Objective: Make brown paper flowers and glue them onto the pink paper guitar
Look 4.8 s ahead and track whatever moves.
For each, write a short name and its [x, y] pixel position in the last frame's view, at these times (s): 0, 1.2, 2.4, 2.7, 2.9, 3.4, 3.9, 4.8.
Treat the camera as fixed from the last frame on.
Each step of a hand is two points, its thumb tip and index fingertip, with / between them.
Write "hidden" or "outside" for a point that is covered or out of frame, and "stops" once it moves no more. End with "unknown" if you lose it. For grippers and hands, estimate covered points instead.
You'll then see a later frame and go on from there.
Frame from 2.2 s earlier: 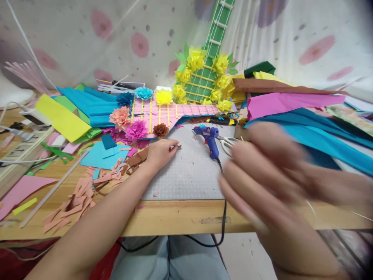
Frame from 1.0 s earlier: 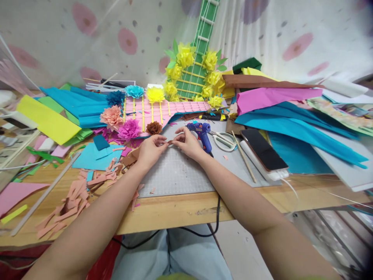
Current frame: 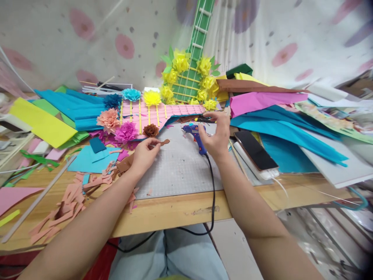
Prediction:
blue hot glue gun: [195, 134] [186, 140] [188, 139] [186, 140] [187, 140] [194, 130] stops
small brown paper petal: [165, 142] [164, 143] [163, 144] [164, 143] [165, 142] [130, 122] [140, 136] [142, 138]
left hand: [160, 144]/[160, 144] [161, 144]/[159, 145] [162, 145]/[160, 146] [162, 144]/[160, 146] [163, 144]/[160, 146] [131, 122]/[128, 125] [142, 138]/[135, 134] [143, 141]/[137, 135]
right hand: [196, 127]/[200, 115] [179, 149]/[188, 150] [181, 146]/[187, 148] [180, 148]/[187, 150] [180, 147]/[188, 150] [187, 134]/[191, 138] [196, 128]/[208, 116] [153, 134]/[153, 116]

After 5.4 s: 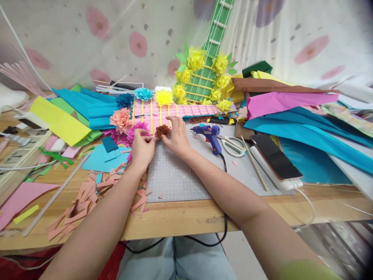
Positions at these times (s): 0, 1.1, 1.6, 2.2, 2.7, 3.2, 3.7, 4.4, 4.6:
blue hot glue gun: [210, 135] [210, 135] [210, 135] [210, 135] [209, 131] [209, 131] [209, 131] [209, 131] [217, 126]
left hand: [156, 139]/[147, 133] [157, 143]/[147, 135] [156, 144]/[148, 133] [167, 138]/[163, 133] [177, 148]/[181, 143] [173, 147]/[176, 145] [172, 147]/[173, 138] [172, 146]/[173, 139] [172, 145]/[171, 137]
right hand: [165, 135]/[165, 119] [165, 135]/[166, 121] [165, 135]/[165, 121] [215, 107]/[217, 94] [201, 142]/[206, 132] [203, 141]/[206, 134] [202, 141]/[209, 131] [201, 140]/[206, 137] [207, 135]/[206, 135]

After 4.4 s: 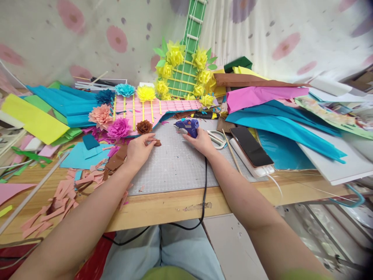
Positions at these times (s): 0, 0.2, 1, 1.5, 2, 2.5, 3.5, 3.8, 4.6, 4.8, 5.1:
blue hot glue gun: [189, 126] [195, 121] [183, 136] [182, 136] [183, 135] [189, 127] stops
small brown paper petal: [156, 142] [156, 140] [155, 138] [155, 139] [156, 139] [157, 139] [147, 130] [143, 129] [146, 132] [146, 131] [160, 123]
left hand: [154, 142]/[155, 135] [153, 141]/[153, 133] [155, 140]/[148, 131] [156, 139]/[149, 133] [158, 140]/[151, 134] [157, 140]/[153, 133] [145, 132]/[135, 132] [142, 130]/[133, 132] [146, 133]/[132, 129] [145, 132]/[131, 129] [143, 131]/[130, 117]
right hand: [183, 135]/[188, 132] [186, 129]/[187, 129] [177, 143]/[176, 140] [176, 143]/[176, 140] [177, 142]/[176, 140] [181, 132]/[183, 133] [162, 130]/[164, 130] [142, 130]/[147, 130] [146, 135]/[152, 128] [144, 132]/[149, 132] [161, 123]/[162, 123]

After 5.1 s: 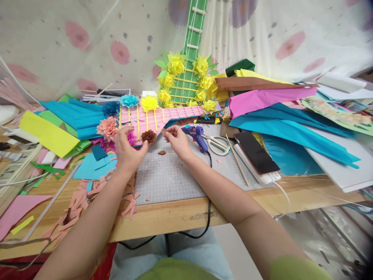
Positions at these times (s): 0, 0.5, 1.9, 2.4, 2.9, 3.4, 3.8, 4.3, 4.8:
small brown paper petal: [164, 132] [162, 139] [155, 140] [153, 139] [152, 138] hidden hidden hidden hidden
left hand: [148, 142]/[135, 130] [151, 139]/[149, 122] [153, 136]/[147, 124] [151, 136]/[144, 124] [150, 136]/[143, 125] [150, 135]/[143, 124] [150, 135]/[144, 125] [143, 135]/[142, 127] [163, 154]/[168, 149]
right hand: [165, 133]/[166, 132] [164, 140]/[166, 134] [158, 145]/[157, 137] [155, 143]/[156, 135] [153, 142]/[155, 135] [152, 144]/[159, 135] [156, 141]/[163, 134] [191, 120]/[194, 114] [191, 134]/[194, 132]

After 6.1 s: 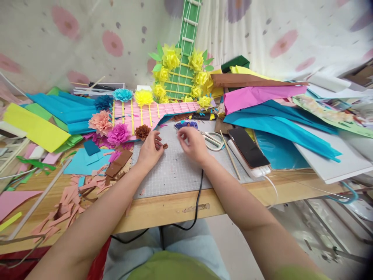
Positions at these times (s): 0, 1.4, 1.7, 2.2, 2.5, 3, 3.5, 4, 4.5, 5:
blue hot glue gun: [188, 125] [188, 125] [188, 125] [188, 125] [188, 125] [189, 129] [198, 121] [183, 137] stops
small brown paper petal: [165, 145] [167, 144] [168, 142] [167, 142] [163, 141] [163, 139] [160, 138] stops
left hand: [161, 147]/[160, 135] [164, 149]/[163, 135] [164, 149]/[163, 135] [165, 145]/[166, 142] [164, 142]/[163, 141] [161, 141]/[161, 140] [160, 141]/[158, 141] stops
right hand: [180, 136]/[178, 133] [172, 146]/[171, 136] [172, 143]/[175, 133] [172, 144]/[172, 133] [195, 123]/[201, 116] [184, 134]/[189, 135] [190, 125]/[190, 127] [178, 143]/[185, 145] stops

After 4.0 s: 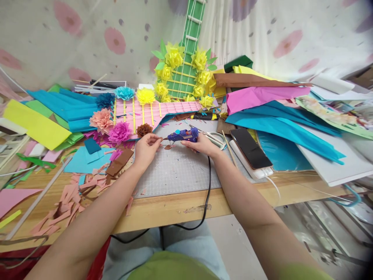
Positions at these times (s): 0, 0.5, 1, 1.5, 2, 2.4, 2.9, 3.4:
blue hot glue gun: [186, 136] [185, 136] [185, 135] [185, 135] [186, 135] [185, 134] [193, 127] [191, 128]
right hand: [180, 142]/[187, 145] [180, 143]/[188, 146] [179, 142]/[187, 145] [179, 142]/[187, 144] [180, 141]/[185, 144] [180, 141]/[184, 143] [185, 131]/[191, 138] [186, 131]/[191, 130]

